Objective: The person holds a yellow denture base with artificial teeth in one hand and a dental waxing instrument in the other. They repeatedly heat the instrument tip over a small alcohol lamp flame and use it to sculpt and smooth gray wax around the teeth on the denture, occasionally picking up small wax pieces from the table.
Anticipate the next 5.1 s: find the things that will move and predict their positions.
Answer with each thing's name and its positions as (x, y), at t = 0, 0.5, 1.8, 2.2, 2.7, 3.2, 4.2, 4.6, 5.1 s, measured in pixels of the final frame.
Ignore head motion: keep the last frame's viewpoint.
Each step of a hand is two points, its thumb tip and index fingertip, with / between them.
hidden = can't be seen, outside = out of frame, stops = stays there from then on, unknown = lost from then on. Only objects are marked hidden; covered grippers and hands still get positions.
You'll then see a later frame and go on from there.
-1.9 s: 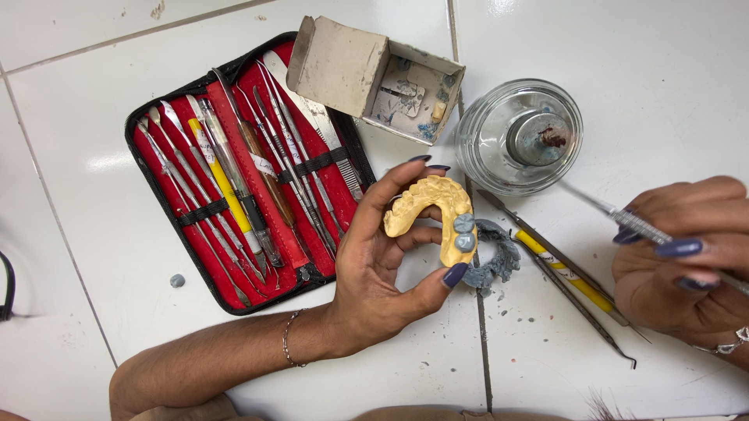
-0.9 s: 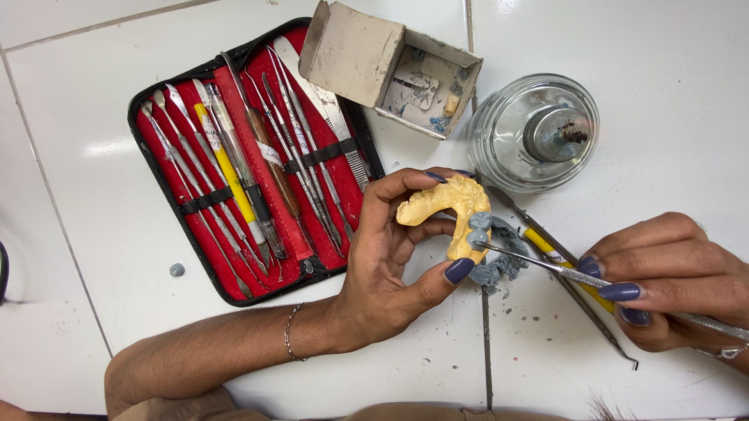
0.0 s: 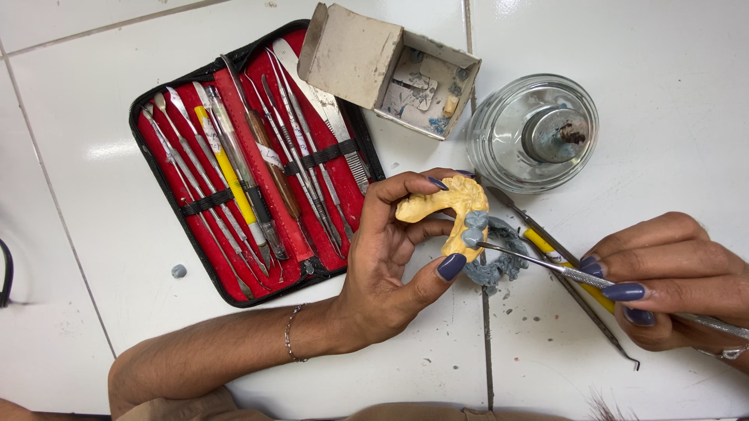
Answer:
yellow dental arch model with gray wax teeth: (454, 199) (458, 197) (458, 197) (452, 191) (453, 192) (454, 195) (460, 199) (462, 201) (464, 212)
silver metal waxing instrument: (611, 287) (621, 276) (623, 262) (629, 283) (637, 290) (622, 278) (614, 284) (613, 283) (621, 286)
left hand: (455, 264)/(429, 191) (443, 252)/(439, 175) (449, 254)/(437, 179) (468, 264)/(430, 171) (468, 264)/(437, 165) (468, 271)/(439, 172) (472, 278)/(448, 174) (477, 282)/(452, 181) (479, 285)/(456, 198)
right hand: (612, 308)/(631, 295) (614, 302)/(630, 276) (640, 284)/(660, 259) (651, 303)/(649, 285) (673, 322)/(661, 300) (610, 297)/(635, 282) (615, 305)/(618, 285) (614, 305)/(619, 284) (648, 319)/(646, 288)

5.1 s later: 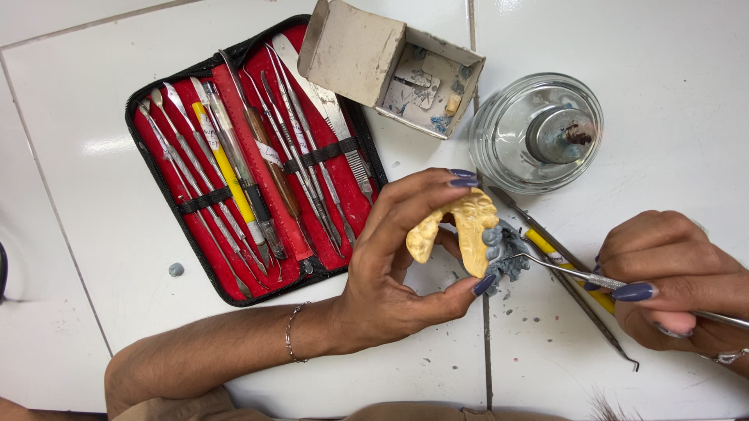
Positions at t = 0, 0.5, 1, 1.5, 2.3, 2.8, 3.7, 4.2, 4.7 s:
yellow dental arch model with gray wax teeth: (466, 212) (471, 235) (474, 240) (475, 245) (475, 248) (474, 254) (467, 211) stops
left hand: (480, 285)/(458, 198) (484, 289)/(470, 227) (482, 285)/(476, 231) (482, 285)/(478, 235) (482, 287)/(483, 235) (483, 289)/(488, 246) (480, 291)/(452, 195) (479, 292)/(452, 192) (476, 288)/(449, 187)
right hand: (649, 320)/(648, 289) (605, 319)/(610, 295) (609, 318)/(624, 289) (612, 321)/(620, 285) (596, 311)/(609, 291) (609, 316)/(611, 284) (681, 326)/(657, 290) (608, 314)/(616, 298) (625, 311)/(628, 295)

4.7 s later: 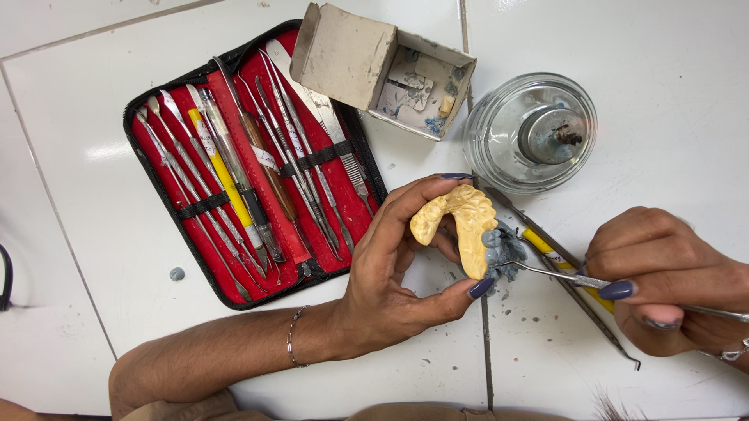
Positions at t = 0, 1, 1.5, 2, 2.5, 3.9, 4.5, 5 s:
yellow dental arch model with gray wax teeth: (465, 209) (440, 199) (440, 197) (449, 218) (456, 238) (459, 242) stops
silver metal waxing instrument: (618, 287) (679, 196) (677, 195) (660, 236) (620, 288) (622, 282) (625, 258) (625, 271)
left hand: (473, 289)/(444, 188) (459, 257)/(438, 180) (414, 233)/(428, 182) (424, 235)/(431, 204) (447, 272)/(432, 228) (461, 280)/(436, 234) stops
right hand: (624, 310)/(627, 293) (710, 238)/(679, 204) (700, 238)/(677, 202) (661, 262)/(654, 235) (600, 309)/(621, 291) (606, 304)/(597, 287) (618, 280)/(629, 244) (606, 313)/(595, 275)

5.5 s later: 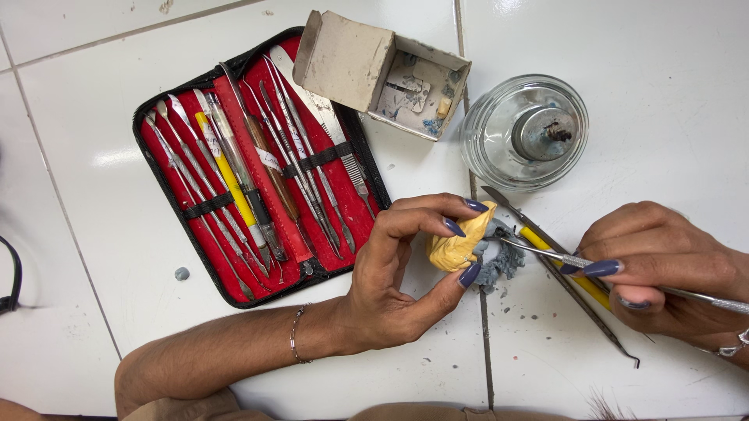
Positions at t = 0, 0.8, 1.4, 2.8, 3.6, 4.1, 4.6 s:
yellow dental arch model with gray wax teeth: (458, 243) (457, 244) (457, 244) (457, 242) (441, 244) (447, 247) (447, 248)
silver metal waxing instrument: (618, 272) (617, 254) (615, 256) (612, 267) (650, 221) (625, 269) (616, 263)
left hand: (465, 276)/(442, 235) (464, 279)/(440, 239) (465, 278)/(443, 237) (465, 274)/(447, 233) (414, 252)/(423, 222) (422, 237)/(448, 229) (424, 235)/(447, 229)
right hand: (607, 295)/(599, 270) (611, 273)/(620, 240) (609, 276)/(615, 244) (610, 287)/(611, 267) (648, 247)/(649, 227) (647, 286)/(646, 254) (617, 273)/(621, 242)

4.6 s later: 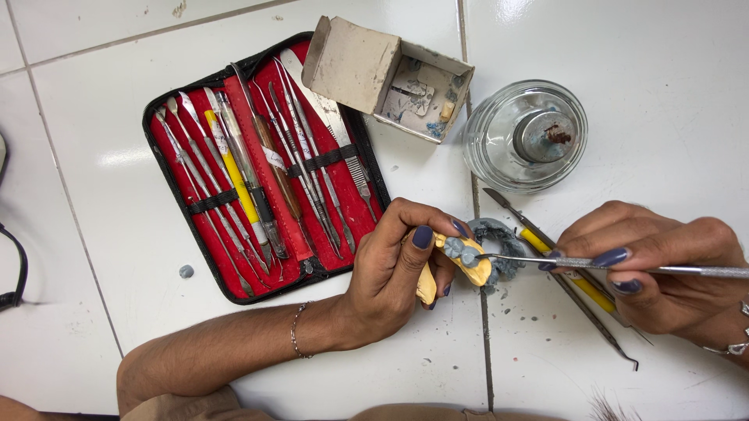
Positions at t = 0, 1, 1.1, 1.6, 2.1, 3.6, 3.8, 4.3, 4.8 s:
yellow dental arch model with gray wax teeth: (448, 249) (452, 250) (452, 250) (458, 247) (458, 246) (446, 234) (464, 226) (463, 205) (465, 206)
silver metal waxing instrument: (616, 265) (611, 273) (611, 273) (631, 252) (626, 263) (665, 209) (662, 237) (626, 272) (623, 264)
left hand: (426, 236)/(449, 231) (428, 239)/(451, 234) (428, 239)/(450, 234) (436, 254)/(449, 230) (438, 250)/(448, 227) (479, 289)/(456, 206) (482, 297)/(461, 188) (471, 277)/(445, 186) (473, 277)/(450, 189)
right hand: (616, 276)/(621, 245) (605, 295)/(592, 280) (605, 294)/(595, 276) (653, 258)/(646, 237) (644, 272)/(637, 244) (653, 217)/(660, 202) (661, 246)/(658, 227) (646, 284)/(621, 263) (625, 276)/(612, 257)

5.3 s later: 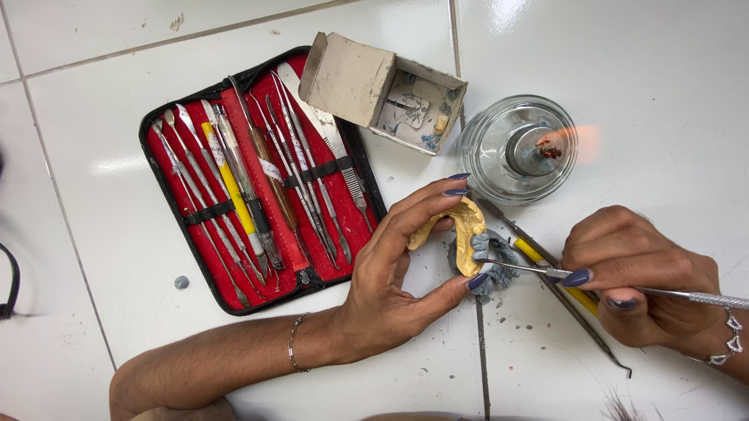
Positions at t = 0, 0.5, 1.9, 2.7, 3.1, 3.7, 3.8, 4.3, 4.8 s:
silver metal waxing instrument: (611, 282) (615, 275) (621, 298) (614, 299) (617, 294) (615, 293) (615, 290) (634, 277) (626, 303)
right hand: (604, 294)/(592, 270) (613, 288)/(597, 265) (613, 312)/(604, 292) (602, 309)/(593, 290) (609, 305)/(601, 286) (613, 303)/(600, 283) (615, 303)/(599, 282) (597, 281)/(617, 264) (572, 313)/(591, 303)

